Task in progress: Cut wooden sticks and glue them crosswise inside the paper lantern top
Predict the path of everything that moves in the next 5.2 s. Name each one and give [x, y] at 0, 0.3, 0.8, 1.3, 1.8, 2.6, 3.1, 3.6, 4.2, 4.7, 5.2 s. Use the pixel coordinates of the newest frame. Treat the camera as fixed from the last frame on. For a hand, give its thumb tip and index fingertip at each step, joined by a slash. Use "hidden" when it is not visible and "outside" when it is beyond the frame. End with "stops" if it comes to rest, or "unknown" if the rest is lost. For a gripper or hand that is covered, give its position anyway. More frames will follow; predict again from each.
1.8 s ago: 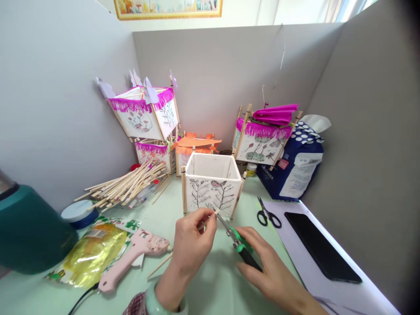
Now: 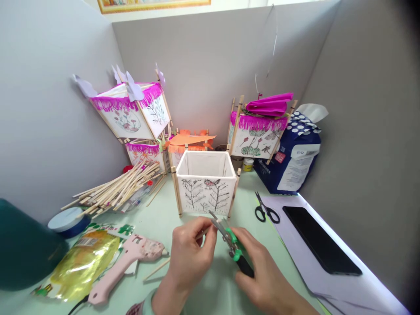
green-handled pruning shears: [236, 252] [236, 248] [236, 249] [233, 246] [234, 248] [236, 251] [232, 246] [234, 250] [231, 247] [233, 248] [230, 243]
left hand: [215, 226]/[218, 234] [213, 224]/[216, 225] [212, 224]/[216, 235] [210, 221]/[214, 236] [211, 224]/[217, 232] [214, 225]/[214, 245] [209, 224]/[214, 234] [213, 226]/[213, 246] [209, 225]/[213, 234] [212, 225]/[212, 245] [210, 222]/[213, 232]
right hand: [243, 273]/[223, 234] [242, 269]/[224, 236] [243, 270]/[223, 230] [240, 266]/[221, 232] [241, 268]/[222, 228] [242, 268]/[223, 233] [237, 266]/[221, 227] [240, 269]/[223, 226] [237, 264]/[221, 228] [240, 267]/[223, 226] [236, 260]/[221, 229]

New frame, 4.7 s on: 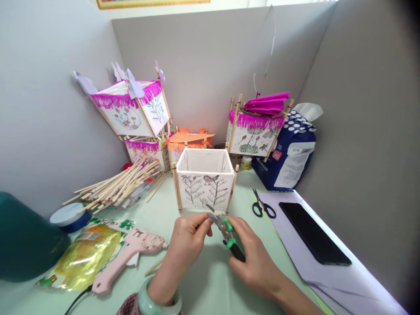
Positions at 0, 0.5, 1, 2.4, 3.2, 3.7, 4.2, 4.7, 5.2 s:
green-handled pruning shears: [230, 241] [228, 237] [231, 240] [232, 241] [240, 239] [235, 242] [236, 241] [237, 242] [245, 255]
left hand: [211, 218]/[211, 237] [209, 216]/[211, 225] [212, 218]/[211, 236] [213, 217]/[208, 239] [209, 211]/[213, 213] [208, 213]/[211, 215] [208, 214]/[212, 213] [208, 214]/[212, 215] [212, 220]/[211, 238]
right hand: [237, 258]/[221, 220] [233, 251]/[219, 222] [237, 255]/[223, 219] [238, 256]/[222, 225] [244, 258]/[223, 222] [243, 258]/[220, 224] [243, 257]/[221, 225] [244, 258]/[221, 227] [257, 278]/[234, 259]

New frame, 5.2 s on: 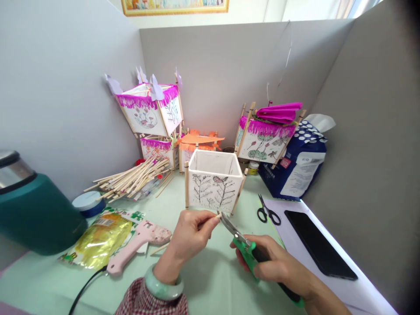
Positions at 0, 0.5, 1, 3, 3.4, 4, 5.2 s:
green-handled pruning shears: [251, 251] [264, 254] [303, 314] [261, 253] stops
thin wooden stick: [186, 234] [182, 226] [180, 223] [219, 157] [216, 153] [215, 151] [217, 161]
left hand: [220, 217]/[218, 234] [208, 209]/[211, 213] [201, 210]/[206, 207] [232, 162]/[235, 168] [223, 160]/[231, 167] [241, 199]/[260, 187] [204, 178]/[207, 168]
right hand: [261, 275]/[239, 256] [280, 286]/[242, 257] outside/[286, 287] [193, 262]/[200, 262] unknown

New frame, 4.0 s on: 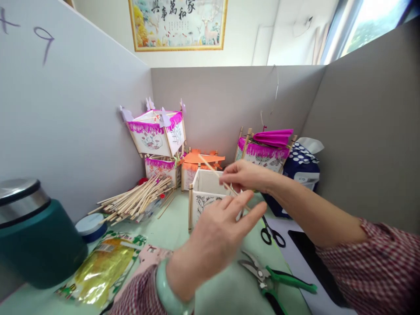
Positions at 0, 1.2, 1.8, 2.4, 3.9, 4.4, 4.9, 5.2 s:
green-handled pruning shears: [270, 283] [270, 283] [270, 283] [270, 283] [270, 283] [270, 283] [270, 291] [281, 278]
thin wooden stick: [219, 175] [220, 182] [221, 184] [221, 182] [221, 177] [241, 192] [219, 284] [212, 269]
left hand: [246, 225]/[262, 213] [208, 200]/[211, 190] [193, 176]/[194, 170] [198, 175]/[196, 175] [199, 175]/[200, 166] [255, 208]/[265, 210] [248, 265]/[260, 267] [246, 248]/[246, 251]
right hand: [222, 180]/[224, 187] [219, 182]/[221, 186] [220, 182]/[223, 187] [221, 182]/[224, 188] [220, 177]/[221, 182] [232, 188]/[234, 192] outside/[265, 275] [283, 294]/[268, 255]

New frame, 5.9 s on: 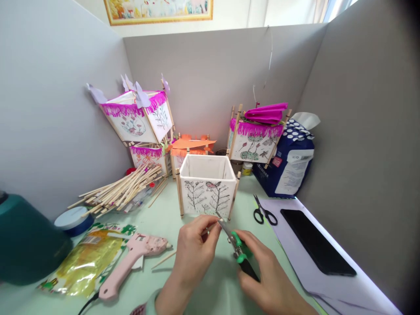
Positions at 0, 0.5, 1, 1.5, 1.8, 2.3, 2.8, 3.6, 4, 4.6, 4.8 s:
thin wooden stick: [186, 244] [188, 247] [190, 247] [192, 247] [194, 246] [192, 250] stops
left hand: [218, 224]/[223, 226] [218, 227]/[225, 230] [220, 229]/[226, 233] [221, 231]/[228, 233] [222, 230]/[227, 235] [222, 231]/[226, 239] [223, 234]/[228, 241] [221, 231]/[226, 241] [222, 232]/[228, 234] [220, 229]/[224, 243] [220, 229]/[225, 233]
right hand: [243, 271]/[229, 237] [242, 272]/[230, 236] [245, 276]/[231, 240] [240, 269]/[232, 243] [245, 275]/[238, 255] [245, 272]/[237, 254] [246, 276]/[239, 256] [246, 276]/[236, 253] [242, 270]/[232, 246] [244, 270]/[233, 249] [243, 267]/[232, 246]

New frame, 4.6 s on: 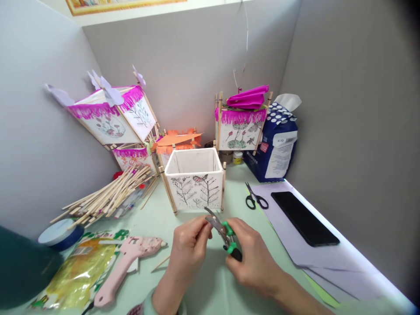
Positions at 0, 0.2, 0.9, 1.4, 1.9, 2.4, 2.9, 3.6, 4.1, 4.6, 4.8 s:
left hand: [209, 222]/[214, 236] [209, 223]/[215, 225] [208, 223]/[213, 229] [208, 225]/[213, 239] [207, 223]/[213, 224] [207, 223]/[211, 237] [207, 222]/[212, 231] [206, 222]/[210, 235] [204, 223]/[210, 229] [206, 224]/[212, 236] [207, 224]/[213, 235]

